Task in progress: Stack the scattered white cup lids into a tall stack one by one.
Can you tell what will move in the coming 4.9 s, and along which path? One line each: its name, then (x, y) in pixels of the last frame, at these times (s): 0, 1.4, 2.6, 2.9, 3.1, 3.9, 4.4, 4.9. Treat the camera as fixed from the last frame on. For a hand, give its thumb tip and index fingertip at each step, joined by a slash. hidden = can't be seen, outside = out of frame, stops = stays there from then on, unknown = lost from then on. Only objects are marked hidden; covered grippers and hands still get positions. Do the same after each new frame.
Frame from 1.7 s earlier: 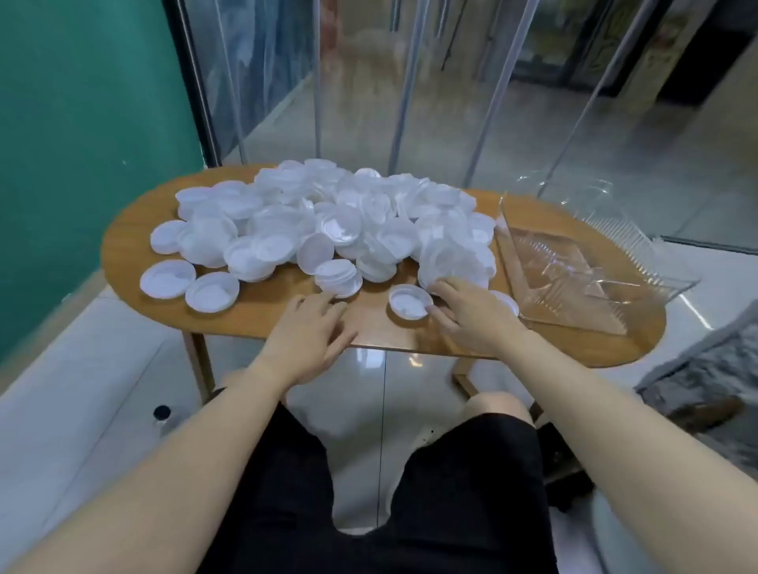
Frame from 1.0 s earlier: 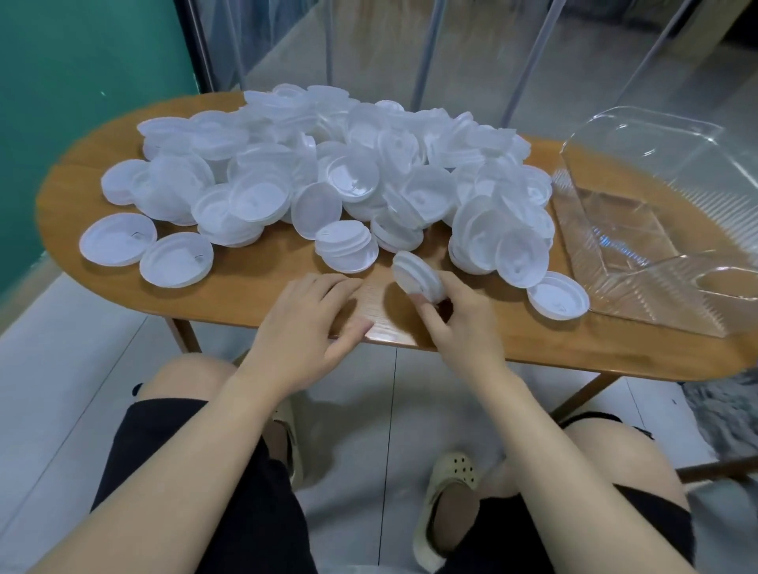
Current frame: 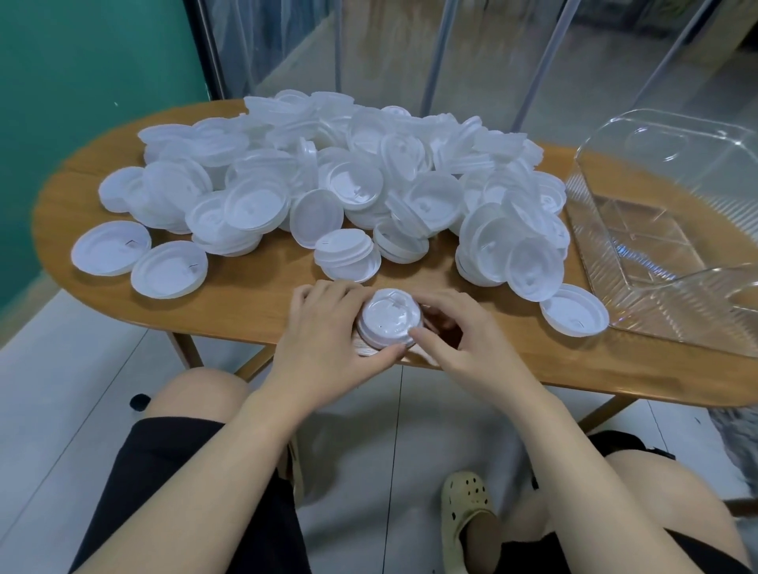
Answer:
white cup lid: (343, 246) (371, 296) (388, 311) (388, 311) (395, 305) stops
white cup lid: (352, 265) (352, 265) (352, 265) (352, 265) (352, 265) (335, 254) (332, 285) (337, 278)
left hand: (406, 344)/(380, 296) (386, 327)/(362, 266) (386, 323)/(387, 282) (389, 324)/(384, 282) (363, 288)/(369, 275) (335, 267)/(331, 276) (311, 275)/(304, 262) (360, 293)/(327, 252)
right hand: (411, 332)/(405, 300) (382, 341)/(405, 285) (381, 351)/(395, 292) (384, 343)/(394, 294) (386, 343)/(398, 292) (389, 332)/(403, 283) (391, 331)/(405, 281) (390, 343)/(410, 285)

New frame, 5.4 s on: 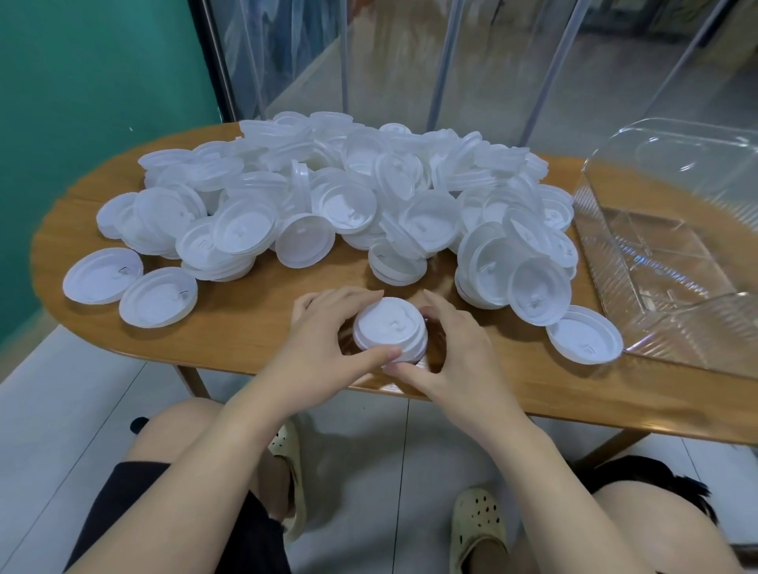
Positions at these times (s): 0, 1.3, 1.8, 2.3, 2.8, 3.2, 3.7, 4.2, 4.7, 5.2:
white cup lid: (390, 327) (420, 328) (420, 328) (420, 328) (420, 328) hidden hidden hidden hidden hidden
white cup lid: (397, 260) (405, 262) (363, 261) (338, 304) (346, 299) (410, 320) stops
white cup lid: hidden hidden (358, 279) (358, 279) (358, 279) (358, 279) (358, 279) (358, 279) (343, 278) (340, 282)
left hand: (398, 352)/(385, 292) (384, 285)/(385, 274) (347, 255)/(337, 277) (336, 281)/(322, 269) (369, 323)/(341, 278) (420, 347)/(400, 299) (423, 345)/(405, 298) (410, 340)/(397, 292) (347, 305)/(344, 305) (317, 262)/(327, 266)
right hand: (384, 368)/(418, 293) (419, 362)/(438, 307) (409, 356)/(428, 304) (409, 359)/(430, 306) (408, 363)/(434, 300) (403, 360)/(437, 295) (403, 367)/(431, 300) (402, 362)/(430, 298) stops

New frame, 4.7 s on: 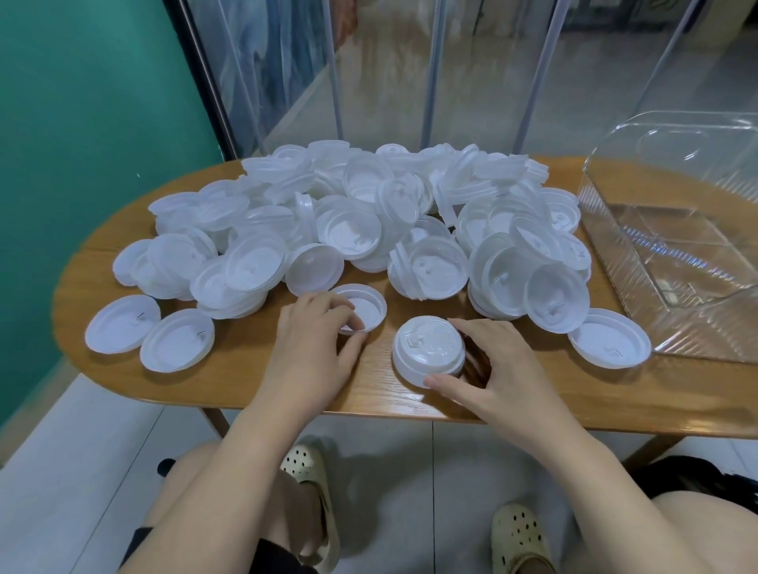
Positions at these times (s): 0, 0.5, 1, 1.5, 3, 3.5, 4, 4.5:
white cup lid: (358, 308) (355, 313) (356, 325) (396, 326) (429, 343) (429, 343) (429, 343) hidden
white cup lid: (404, 270) (404, 270) (404, 270) (404, 270) (404, 270) (395, 270) (395, 303) (429, 334)
left hand: (363, 330)/(360, 330) (329, 291)/(339, 294) (387, 337)/(344, 305) (412, 357)/(389, 296) (413, 297)/(370, 236) (422, 300)/(386, 258) (417, 332)/(393, 274) (435, 366)/(425, 303)

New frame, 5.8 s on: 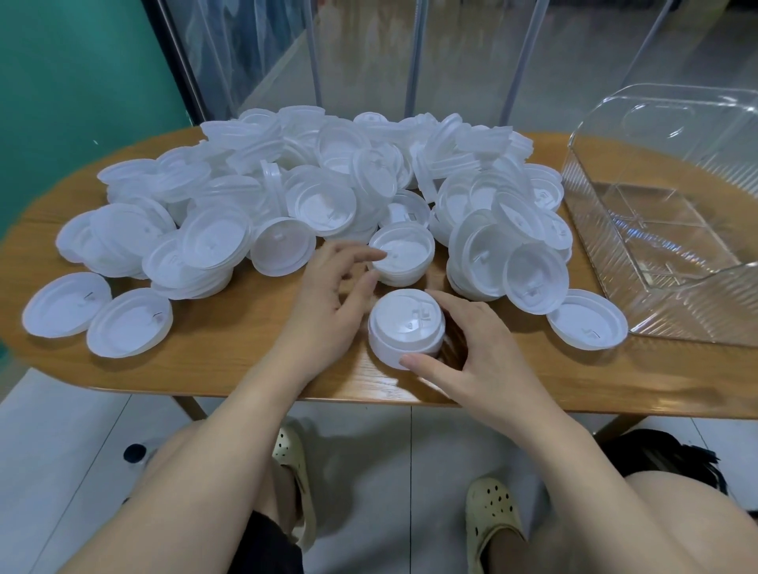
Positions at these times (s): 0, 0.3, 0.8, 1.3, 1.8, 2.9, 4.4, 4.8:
white cup lid: (402, 250) (400, 250) (365, 252) (335, 246) (385, 296) (406, 310) stops
left hand: (375, 275)/(385, 256) (392, 278)/(393, 274) (359, 266)/(358, 267) (338, 269)/(334, 259) (363, 289)/(361, 252) (406, 340)/(390, 285) (340, 293)/(333, 264) (342, 305)/(339, 301)

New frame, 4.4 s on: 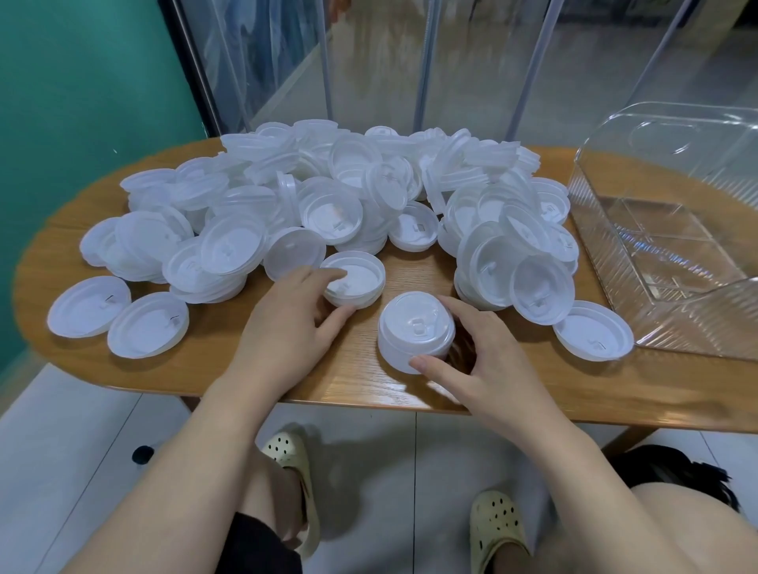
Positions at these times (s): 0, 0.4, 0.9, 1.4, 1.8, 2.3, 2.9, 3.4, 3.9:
white cup lid: (353, 276) (358, 279) (354, 295) (346, 286) (340, 287) (345, 286) (358, 268) (418, 316) (418, 319)
left hand: (351, 300)/(344, 272) (352, 312)/(349, 308) (361, 314)/(334, 311) (325, 275)/(314, 321) (347, 291)/(309, 265) (348, 274)/(321, 268) (376, 289)/(344, 254) (433, 347)/(407, 294) (436, 342)/(404, 295)

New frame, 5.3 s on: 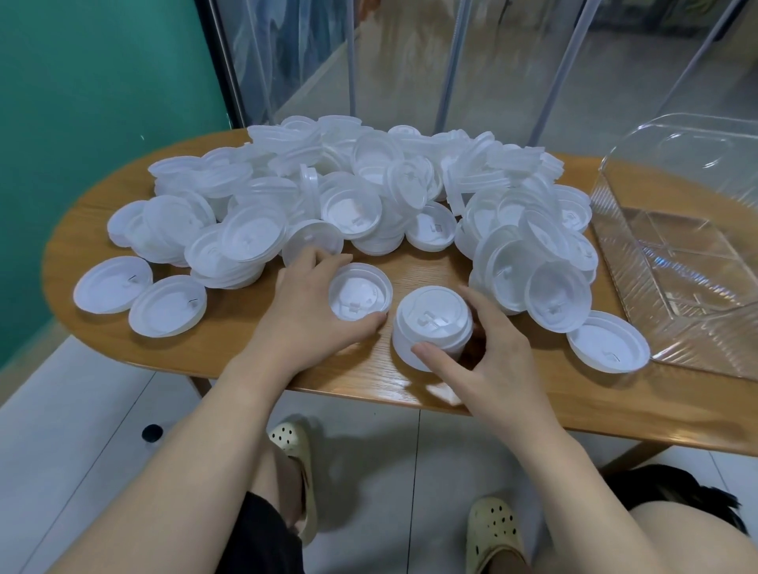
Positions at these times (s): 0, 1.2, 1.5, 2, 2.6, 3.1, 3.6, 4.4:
white cup lid: (359, 292) (375, 291) (396, 289) (419, 308) (431, 312) (432, 316) stops
white cup lid: hidden (346, 303) (346, 303) (346, 303) (346, 303) (346, 303) (346, 303) (367, 292)
left hand: (385, 316)/(352, 254) (395, 308)/(376, 245) (415, 312)/(387, 253) (425, 344)/(403, 276) (418, 316)/(428, 285) (426, 323)/(431, 289) (438, 324)/(440, 297) (384, 313)/(350, 271)
right hand: (414, 351)/(445, 288) (416, 352)/(438, 297) (415, 351)/(436, 295) (415, 347)/(433, 294) (415, 359)/(434, 295) (417, 362)/(445, 295) (430, 355)/(445, 291) (425, 373)/(450, 281)

